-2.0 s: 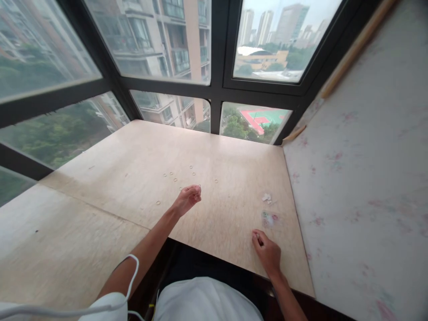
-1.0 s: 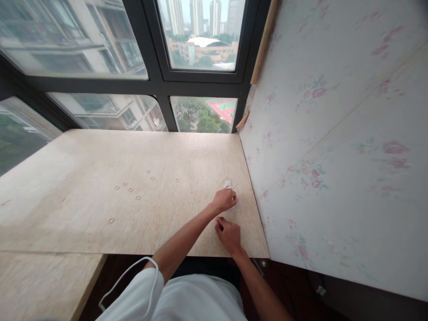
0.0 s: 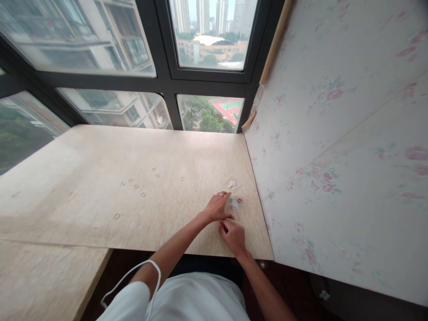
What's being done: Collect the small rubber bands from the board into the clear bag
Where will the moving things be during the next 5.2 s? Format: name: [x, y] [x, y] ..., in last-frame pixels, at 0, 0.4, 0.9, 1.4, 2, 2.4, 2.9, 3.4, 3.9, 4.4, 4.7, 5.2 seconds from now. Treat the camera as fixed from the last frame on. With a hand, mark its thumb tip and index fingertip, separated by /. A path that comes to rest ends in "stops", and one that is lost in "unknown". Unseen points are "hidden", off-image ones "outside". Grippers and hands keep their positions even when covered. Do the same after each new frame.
small rubber band: [154, 169] [154, 169] [154, 169] [154, 169] [152, 170] [153, 172] [174, 170] [232, 192] [240, 204] stops
left hand: [234, 218]/[232, 194] [230, 215]/[228, 193] [173, 210]/[176, 207] [155, 215]/[159, 212] [153, 215]/[158, 212] [153, 214]/[157, 212] [154, 213]/[159, 211] [158, 210]/[161, 208] stops
right hand: [223, 224]/[221, 224] [221, 223]/[219, 223] [203, 218]/[204, 216] [157, 177]/[158, 173] [151, 172]/[152, 171] [150, 173]/[151, 174] [167, 170]/[173, 173] [227, 193]/[230, 193] [240, 207]/[240, 209] stops

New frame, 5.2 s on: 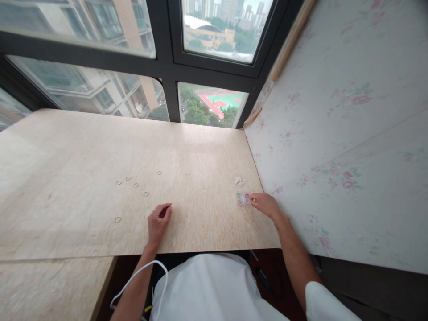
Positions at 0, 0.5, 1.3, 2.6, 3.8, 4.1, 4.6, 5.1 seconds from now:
left hand: [170, 208]/[170, 205] [170, 208]/[171, 206] [171, 209]/[171, 206] [172, 209]/[172, 206] [172, 209]/[173, 206] [172, 209]/[173, 206] [169, 208]/[170, 205] [114, 187]/[110, 184]
right hand: [251, 200]/[251, 203] [251, 203]/[249, 207] [254, 209]/[250, 209] [248, 198]/[251, 199] [251, 207]/[252, 194] [252, 207]/[250, 194] [229, 219]/[229, 219] [225, 220]/[225, 220]

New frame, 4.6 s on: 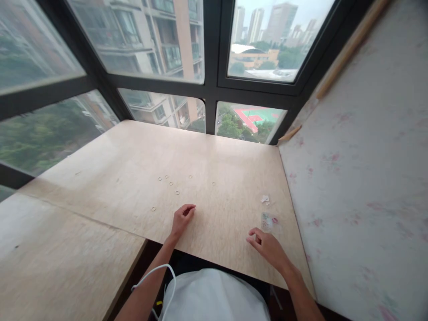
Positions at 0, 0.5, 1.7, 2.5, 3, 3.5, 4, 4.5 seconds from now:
small rubber band: [160, 178] [160, 178] [187, 182] [269, 213] [267, 215] [268, 215] hidden hidden
left hand: [194, 208]/[195, 207] [157, 180]/[155, 178] [188, 181]/[186, 185] [268, 214]/[268, 215] [267, 216]/[266, 216] [269, 215]/[267, 217] [266, 213]/[267, 214] [223, 210]/[224, 210]

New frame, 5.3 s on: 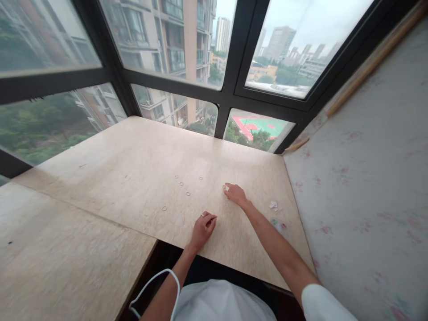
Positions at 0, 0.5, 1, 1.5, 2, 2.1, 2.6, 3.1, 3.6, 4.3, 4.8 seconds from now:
small rubber band: [224, 188] [227, 190] [245, 199] [294, 232] [284, 227] hidden hidden hidden hidden hidden hidden
small rubber band: [188, 193] [188, 193] [188, 193] [188, 193] [188, 193] [188, 193] [188, 193] [188, 195] [189, 195] [255, 208] [276, 220]
left hand: [215, 219]/[218, 219] [214, 219]/[217, 220] [216, 219]/[218, 219] [219, 219]/[219, 218] [218, 218]/[219, 217] [218, 218]/[219, 217] [210, 212]/[211, 211] [190, 196]/[187, 196] [190, 194]/[188, 197] [259, 209]/[257, 210] [278, 220]/[278, 221]
right hand: [226, 190]/[225, 186] [228, 191]/[228, 192] [246, 200]/[245, 202] [295, 231]/[293, 234] [290, 233]/[288, 237] [289, 233]/[288, 237] [287, 232]/[284, 233] [262, 244]/[258, 245] [259, 248]/[254, 247] [261, 247]/[255, 246] [263, 245]/[258, 245]

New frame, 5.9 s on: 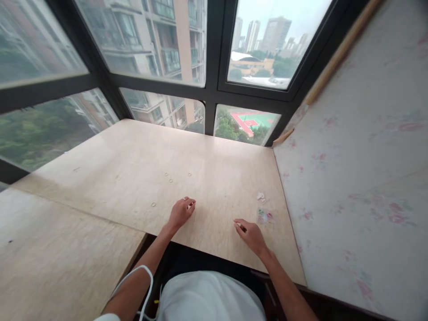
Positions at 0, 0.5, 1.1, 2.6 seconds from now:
small rubber band: [190, 175] [190, 175] [191, 176] [272, 220]
left hand: [194, 204]/[196, 204] [173, 221]/[177, 216] [170, 223]/[175, 219] [175, 217]/[178, 213]
right hand: [236, 224]/[233, 222] [194, 185]/[194, 181] [187, 179]/[190, 177] [273, 221]/[272, 224]

